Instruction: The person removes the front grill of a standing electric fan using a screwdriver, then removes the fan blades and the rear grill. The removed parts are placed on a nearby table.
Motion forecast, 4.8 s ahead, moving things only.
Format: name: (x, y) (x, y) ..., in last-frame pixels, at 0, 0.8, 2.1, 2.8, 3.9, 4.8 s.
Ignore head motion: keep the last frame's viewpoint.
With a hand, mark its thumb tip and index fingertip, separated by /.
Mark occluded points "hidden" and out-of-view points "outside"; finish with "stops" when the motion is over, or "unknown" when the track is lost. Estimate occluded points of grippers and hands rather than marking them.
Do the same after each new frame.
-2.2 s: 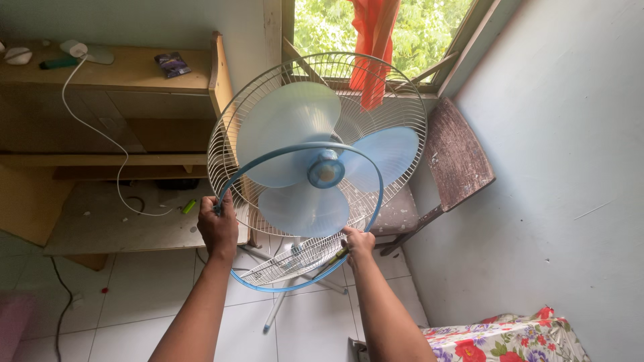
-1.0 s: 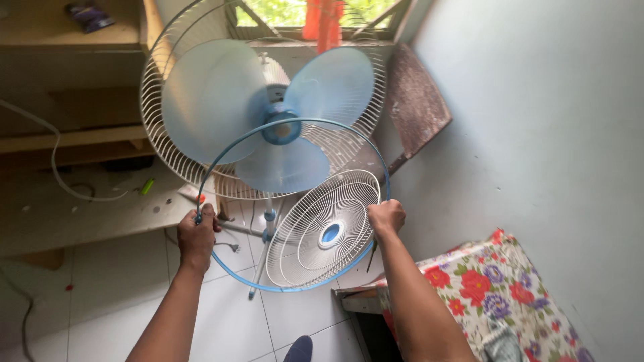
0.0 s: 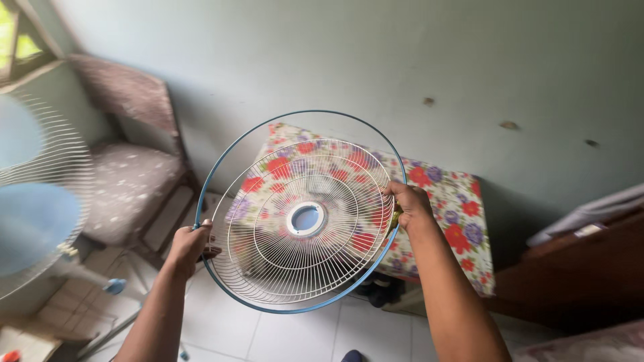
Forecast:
white wire front fan grill: (304, 220) (383, 210) (392, 212) (407, 191) stops
blue plastic grill rim ring: (301, 211) (381, 203) (390, 214) (406, 194) stops
yellow-green screwdriver: (392, 221) (456, 249) hidden (454, 200) (376, 201) (328, 144)
left hand: (209, 220)/(211, 236) (308, 189)/(308, 188) (328, 173)/(322, 185) (316, 156)/(312, 153) (230, 187)/(232, 185) (268, 146)/(265, 147)
right hand: (388, 190)/(387, 190) (451, 225)/(456, 222) (462, 222)/(465, 225) (459, 186)/(458, 178) (405, 185)/(393, 190) (332, 150)/(330, 147)

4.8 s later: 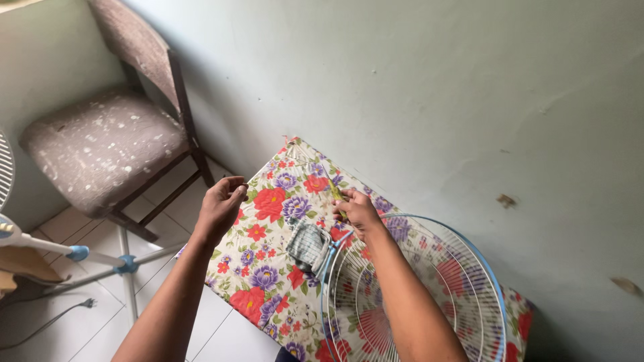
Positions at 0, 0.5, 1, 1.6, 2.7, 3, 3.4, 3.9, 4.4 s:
left hand: (244, 187)/(245, 181) (223, 179)/(222, 172) (165, 188)/(162, 177) outside outside outside outside outside outside
right hand: (338, 202)/(338, 195) (338, 203)/(344, 193) (326, 185)/(335, 173) (90, 202)/(102, 174) outside outside outside outside outside

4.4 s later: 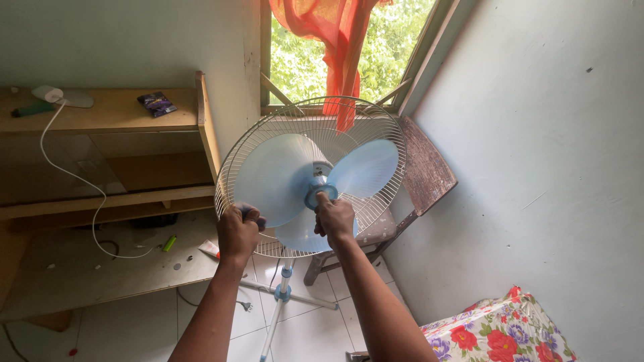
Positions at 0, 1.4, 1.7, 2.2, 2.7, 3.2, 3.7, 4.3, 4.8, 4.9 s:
left hand: (257, 209)/(259, 214) (260, 212)/(263, 217) (266, 222)/(268, 227) (270, 233)/(272, 236) (263, 213)/(265, 216) (262, 214)/(264, 219) stops
right hand: (318, 194)/(317, 212) (320, 191)/(327, 206) (322, 193)/(328, 205) (337, 197)/(320, 208) (321, 196)/(332, 197) (328, 206)/(334, 199) (327, 196)/(327, 210) (328, 208)/(333, 202) (324, 213)/(334, 200) (323, 211)/(331, 206)

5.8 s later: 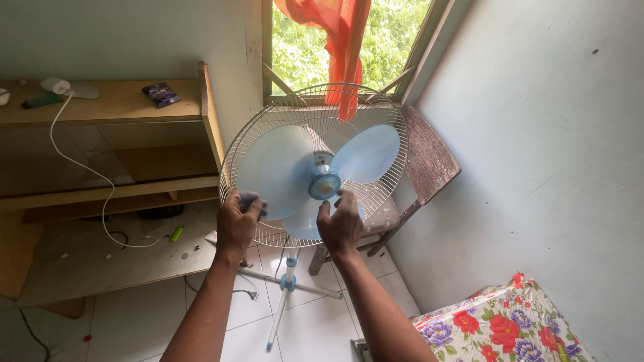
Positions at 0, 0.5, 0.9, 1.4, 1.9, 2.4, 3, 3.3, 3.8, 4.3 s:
small whitish blade cap nut: (326, 188) (327, 189) (324, 191) (346, 201) (370, 226) (522, 323) outside outside outside outside
translucent blue three-blade fan propeller: (323, 183) (323, 183) (322, 183) (321, 185) (326, 197) stops
left hand: (258, 198)/(259, 197) (257, 200)/(258, 197) (258, 201)/(261, 198) (260, 199)/(262, 192) (284, 223)/(286, 221) (446, 282)/(437, 269) outside outside outside outside
right hand: (327, 203)/(337, 193) (327, 200)/(335, 190) (321, 196)/(325, 193) (352, 196)/(347, 199) (361, 226)/(377, 217) (508, 318)/(524, 311) outside outside outside outside

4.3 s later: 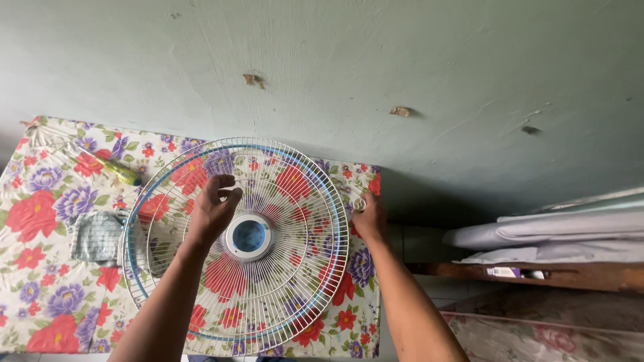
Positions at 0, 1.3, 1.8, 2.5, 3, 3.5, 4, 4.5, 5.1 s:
left hand: (238, 188)/(230, 178) outside outside outside outside outside outside outside outside
right hand: (354, 209)/(362, 197) outside outside outside outside outside outside outside (56, 223)/(56, 220)

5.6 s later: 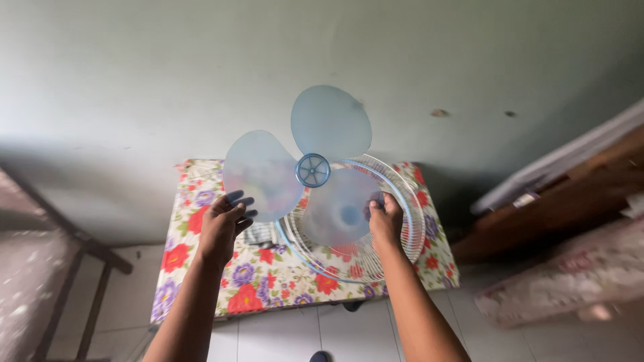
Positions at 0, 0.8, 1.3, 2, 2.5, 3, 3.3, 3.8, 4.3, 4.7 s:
translucent blue three-blade fan propeller: (313, 170) (364, 207) (361, 206) (375, 202) (375, 202) hidden hidden hidden hidden hidden
left hand: (242, 204)/(243, 193) (306, 218)/(308, 218) (300, 203)/(293, 203) (169, 208)/(162, 198) outside outside outside outside outside outside
right hand: (373, 203)/(369, 195) (416, 236)/(409, 225) (413, 219)/(414, 209) (323, 157)/(321, 163) (108, 240)/(104, 240) outside outside outside outside outside

